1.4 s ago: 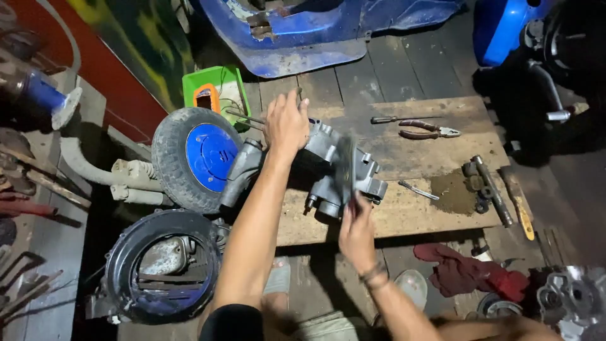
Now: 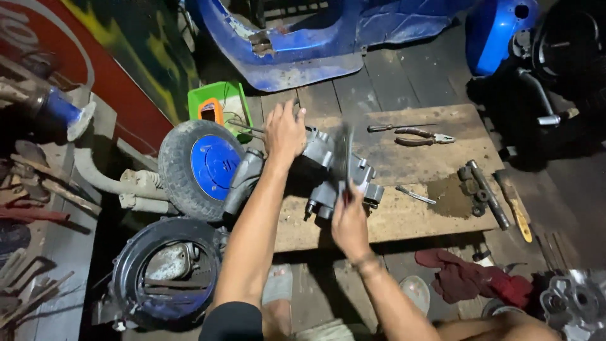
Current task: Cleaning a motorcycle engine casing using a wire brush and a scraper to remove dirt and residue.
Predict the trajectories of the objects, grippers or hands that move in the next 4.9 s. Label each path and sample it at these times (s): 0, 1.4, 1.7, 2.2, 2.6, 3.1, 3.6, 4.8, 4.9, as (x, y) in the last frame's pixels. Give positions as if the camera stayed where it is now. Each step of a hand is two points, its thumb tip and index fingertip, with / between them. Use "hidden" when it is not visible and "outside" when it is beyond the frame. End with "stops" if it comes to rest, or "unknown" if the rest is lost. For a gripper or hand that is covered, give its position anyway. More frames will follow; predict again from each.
wire brush with red handle: (346, 166) (335, 121) (341, 134) (342, 132) (335, 125) (348, 174) (342, 143) (331, 126) (336, 147)
left hand: (303, 110)/(294, 100) (300, 106)/(284, 91) (300, 105)/(287, 90) (299, 109)/(287, 95) (300, 106)/(285, 92) (300, 105)/(286, 92) (298, 100)/(281, 92) stops
right hand: (337, 200)/(346, 183) (339, 157)/(346, 140) (343, 167)/(350, 154) (342, 171)/(348, 152) (337, 165)/(342, 144) (351, 206)/(357, 187) (350, 178)/(357, 160) (338, 165)/(342, 142) (344, 187)/(347, 161)

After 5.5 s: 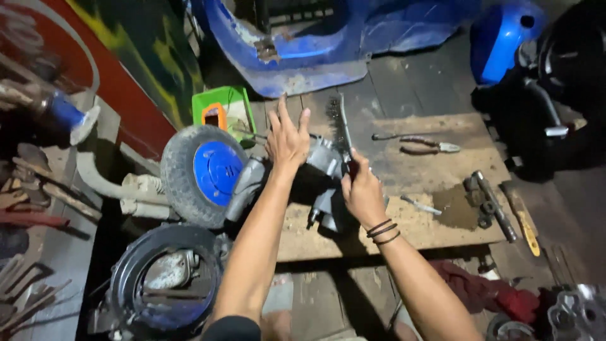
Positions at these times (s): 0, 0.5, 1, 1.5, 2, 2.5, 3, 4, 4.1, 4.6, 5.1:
wire brush with red handle: (343, 134) (350, 161) (348, 178) (354, 145) (352, 166) (389, 140) (381, 193) (365, 192) (366, 181) (372, 147) (359, 191)
right hand: (347, 176)/(354, 154) (348, 196)/(356, 177) (345, 213)/(354, 191) (350, 181)/(359, 161) (348, 198)/(357, 180) (383, 178)/(402, 156) (381, 226)/(391, 206) (347, 225)/(364, 209) (352, 212)/(366, 199) (358, 177)/(375, 160) (372, 234)/(374, 209)

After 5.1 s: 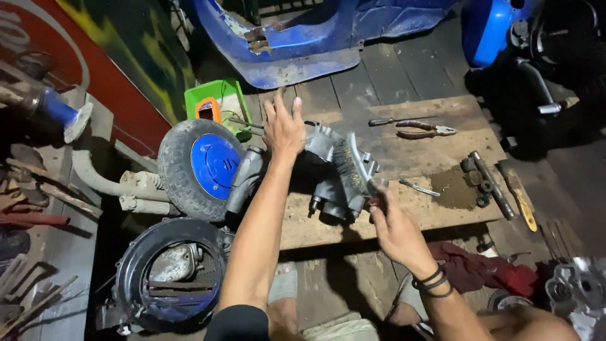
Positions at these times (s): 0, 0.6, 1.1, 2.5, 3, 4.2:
wire brush with red handle: (360, 172) (348, 133) (363, 159) (358, 147) (363, 157) (347, 139)
right hand: (374, 214)/(376, 190) (357, 169)/(357, 151) (387, 191)/(381, 167) (382, 176)/(371, 156) (392, 187)/(378, 165) (366, 173)/(359, 149)

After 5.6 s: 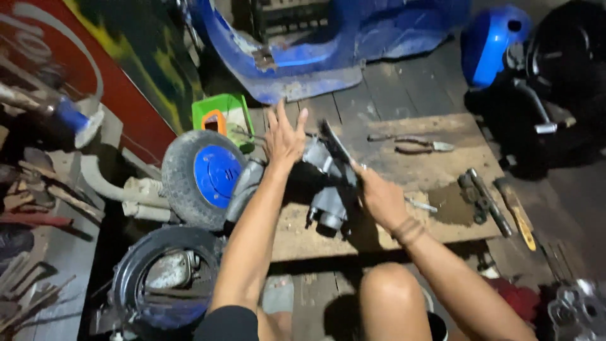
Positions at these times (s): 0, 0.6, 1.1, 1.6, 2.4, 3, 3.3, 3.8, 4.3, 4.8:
wire brush with red handle: (343, 152) (353, 173) (342, 149) (362, 139) (384, 144) (396, 157) (431, 157) (387, 169) (357, 181) (310, 151)
left hand: (303, 111)/(282, 101) (307, 111)/(283, 102) (306, 111)/(283, 99) (302, 111)/(281, 100) (303, 113)/(284, 105) (302, 113)/(286, 106) (297, 113)/(284, 104) (297, 113)/(283, 106) (283, 111)/(273, 113) (265, 133)/(258, 134)
right hand: (360, 191)/(353, 164) (368, 205)/(362, 183) (357, 184)/(351, 161) (380, 179)/(376, 149) (397, 183)/(404, 163) (407, 187)/(411, 181) (419, 181)/(429, 176) (397, 192)/(404, 203) (377, 201)/(383, 201) (333, 170)/(334, 158)

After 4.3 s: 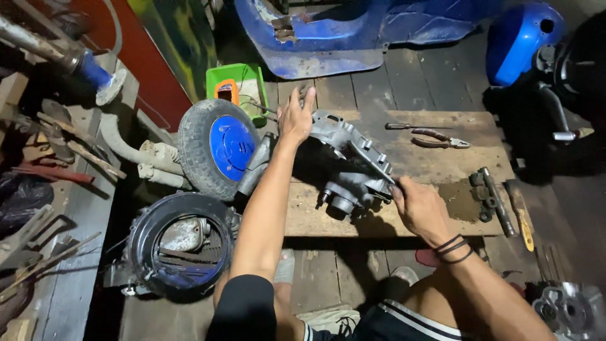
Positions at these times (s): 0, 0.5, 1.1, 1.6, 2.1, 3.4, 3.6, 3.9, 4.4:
wire brush with red handle: (377, 169) (335, 134) (331, 132) (325, 132) (335, 131) (370, 143) (363, 139) stops
left hand: (313, 89)/(299, 90) (291, 109)/(281, 109) (288, 111)/(278, 113) (286, 113)/(276, 113) (290, 111)/(279, 113) stops
right hand: (395, 191)/(400, 192) (355, 155)/(358, 143) (352, 152)/(353, 141) (348, 152)/(350, 144) (354, 153)/(363, 148) (396, 166)/(399, 157) (390, 162)/(389, 151) (393, 159)/(394, 150) (386, 158)/(387, 149)

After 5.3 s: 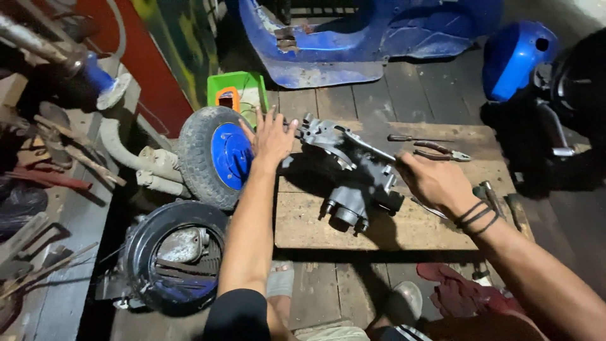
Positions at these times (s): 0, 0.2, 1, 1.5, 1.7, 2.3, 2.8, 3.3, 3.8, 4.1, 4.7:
wire brush with red handle: (379, 152) (335, 133) (366, 140) (393, 153) (418, 156) (413, 153) (398, 148) (402, 147) (409, 147) (382, 155) (375, 147)
right hand: (408, 177)/(405, 161) (366, 150)/(360, 141) (398, 158)/(391, 148) (421, 170)/(413, 157) (432, 174)/(445, 156) (432, 165)/(431, 162) (421, 161)/(421, 154) (419, 166)/(419, 157) (418, 182)/(416, 169) (393, 195)/(393, 173) (385, 183)/(385, 156)

